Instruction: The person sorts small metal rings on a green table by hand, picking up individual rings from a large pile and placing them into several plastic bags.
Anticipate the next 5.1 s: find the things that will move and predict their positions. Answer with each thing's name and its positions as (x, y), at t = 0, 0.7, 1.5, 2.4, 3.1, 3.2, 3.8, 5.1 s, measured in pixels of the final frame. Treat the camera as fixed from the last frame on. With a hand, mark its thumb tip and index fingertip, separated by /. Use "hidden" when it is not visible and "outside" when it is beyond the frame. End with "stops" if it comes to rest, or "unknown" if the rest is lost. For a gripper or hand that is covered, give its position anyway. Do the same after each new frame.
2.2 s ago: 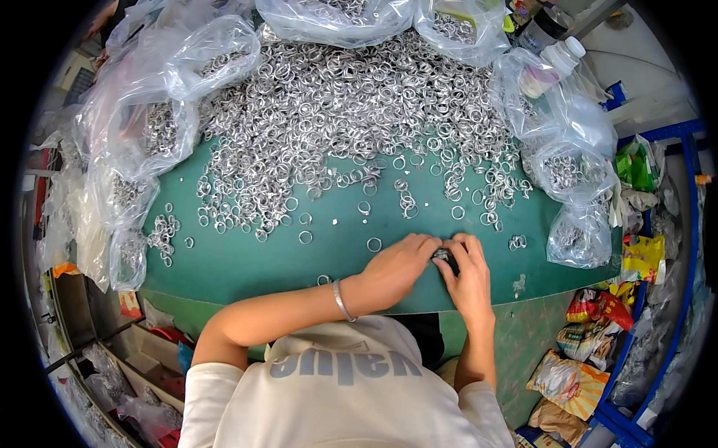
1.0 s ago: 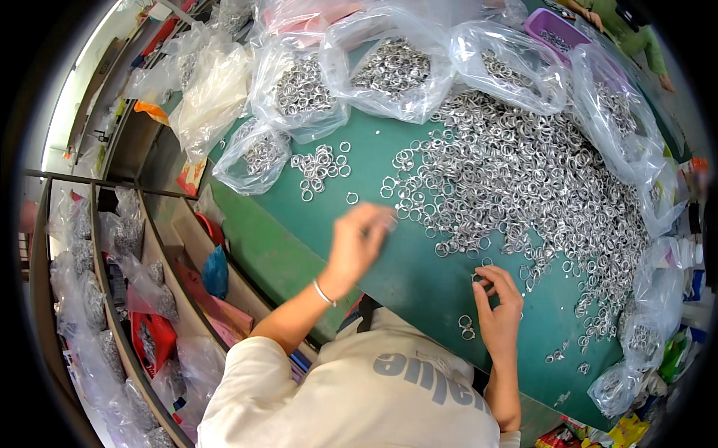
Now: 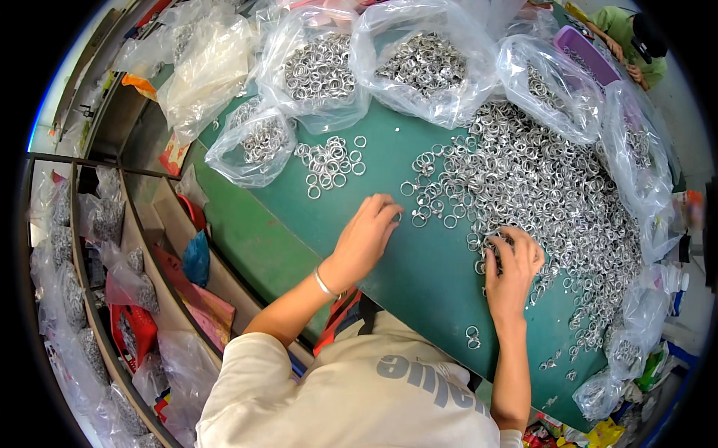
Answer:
left hand: (394, 227)/(402, 211) (418, 237)/(424, 217) (398, 249)/(402, 244) (411, 193)/(418, 175) (412, 286)/(423, 263) (412, 288)/(421, 270) (460, 221)/(468, 216) (466, 244)/(489, 240)
right hand: (492, 252)/(494, 240) (460, 244)/(465, 230) (447, 245)/(450, 232) (476, 214)/(478, 205) (450, 266)/(449, 258) (470, 247)/(475, 239) (446, 283)/(451, 274) (553, 259)/(562, 252)

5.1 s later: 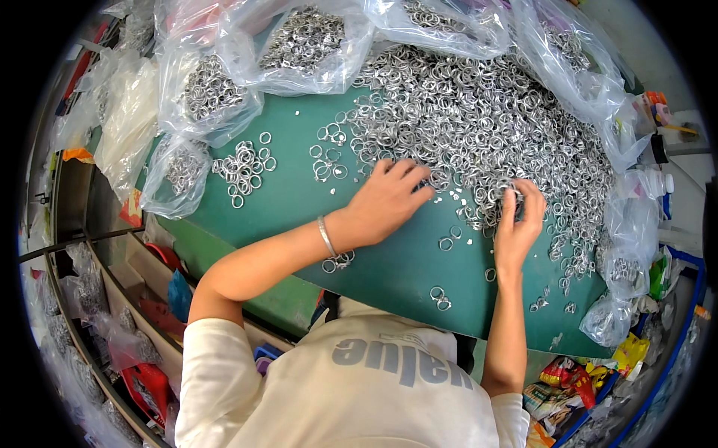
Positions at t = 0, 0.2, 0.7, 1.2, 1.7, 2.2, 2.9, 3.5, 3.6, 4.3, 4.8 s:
silver ring: hidden hidden hidden hidden hidden hidden hidden hidden hidden (434, 186) (404, 201)
silver ring: (445, 244) (445, 244) (437, 240) (436, 242) (434, 243) (396, 260) (372, 252) stops
left hand: (405, 204)/(427, 193) (402, 185)/(419, 172) (385, 198)/(398, 177) (395, 162)/(405, 125) (370, 172)/(385, 161) (371, 162)/(378, 136) (336, 144)/(341, 123) (340, 174)/(338, 151) (337, 176)/(333, 151) (325, 179)/(323, 162) (358, 192)/(361, 180)
right hand: (507, 192)/(515, 183) (522, 201)/(528, 192) (432, 248)/(435, 239) (444, 250)/(445, 240) (436, 248)/(434, 241) (395, 259)/(394, 250) (391, 173)/(394, 167) (406, 182)/(406, 177) (421, 184)/(420, 177) (438, 187)/(435, 173) (403, 208)/(403, 194)

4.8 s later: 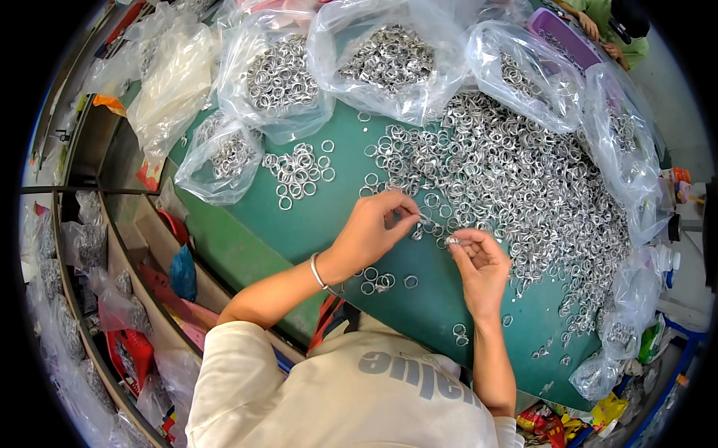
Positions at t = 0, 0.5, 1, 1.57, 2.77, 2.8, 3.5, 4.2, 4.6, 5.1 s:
silver ring: (423, 220) (415, 245) (416, 256) (429, 261) (332, 223) (327, 215) (318, 223) (333, 214) (335, 214) (328, 217)
silver ring: (451, 241) (454, 233) (428, 254) hidden hidden hidden hidden hidden hidden hidden
left hand: (409, 222)/(414, 211) (416, 240)/(423, 237) (417, 266)/(431, 245) (422, 261)/(426, 254) (325, 221)/(324, 216) (323, 219)/(321, 215) (322, 228)/(315, 224) (330, 219)/(329, 213) (331, 216)/(329, 209) (326, 219)/(324, 215)
right hand: (449, 246)/(452, 234) (451, 238)/(452, 222) (428, 256)/(429, 244) (460, 274)/(463, 262) (506, 251)/(524, 239) (509, 247)/(527, 236) (512, 249)/(521, 241) (505, 247)/(526, 227) (511, 244)/(528, 228) (522, 240)/(535, 231)

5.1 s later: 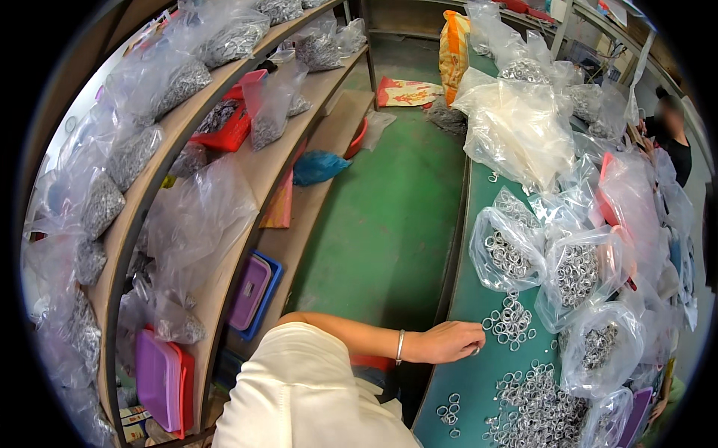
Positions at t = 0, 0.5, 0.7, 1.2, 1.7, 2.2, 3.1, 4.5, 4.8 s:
silver ring: (476, 349) (483, 345) (485, 344) (488, 341) (488, 339) (495, 324) (383, 195) hidden hidden
left hand: (473, 348)/(476, 345) (481, 342)/(482, 339) (482, 342)/(485, 338) (485, 341)/(484, 338) (487, 337)/(486, 332) (496, 325)/(493, 319) (381, 193)/(377, 193) (282, 86)/(280, 84) (282, 84)/(282, 82)
right hand: outside outside outside outside outside outside (417, 415)/(424, 406) (446, 380)/(445, 382) (441, 372)/(445, 358)

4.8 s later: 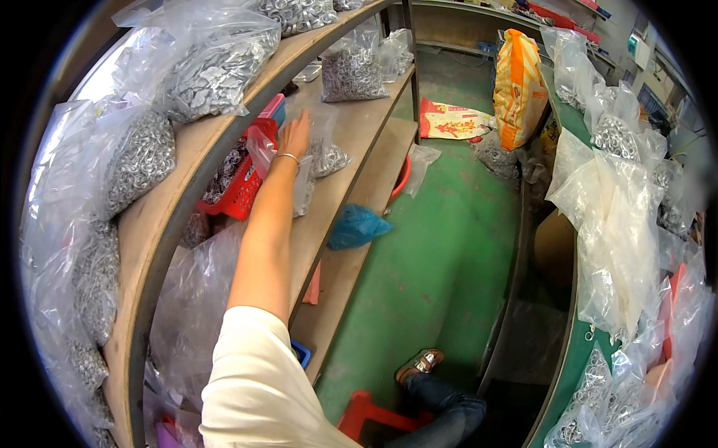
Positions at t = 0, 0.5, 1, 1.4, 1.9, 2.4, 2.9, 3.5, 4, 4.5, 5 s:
left hand: (306, 123)/(305, 119) (310, 131)/(308, 127) (303, 126)/(304, 119) (442, 241)/(454, 243) outside outside outside outside outside outside outside

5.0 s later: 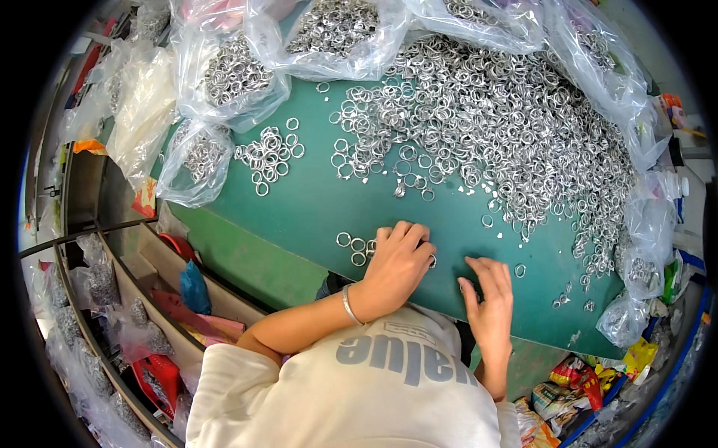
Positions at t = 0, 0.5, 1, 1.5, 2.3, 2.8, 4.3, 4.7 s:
left hand: (428, 264)/(433, 252) (364, 244)/(363, 234) (343, 224)/(341, 203) (355, 168)/(348, 130) (388, 148)/(394, 105) (441, 196)/(460, 150) (428, 149)/(435, 131) (414, 152)/(414, 140)
right hand: (464, 281)/(470, 260) (422, 269)/(424, 253) (392, 214)/(384, 178) (422, 168)/(419, 152) (404, 163)/(402, 119) (487, 183)/(482, 171) (463, 205)/(471, 173) (515, 193)/(521, 183)

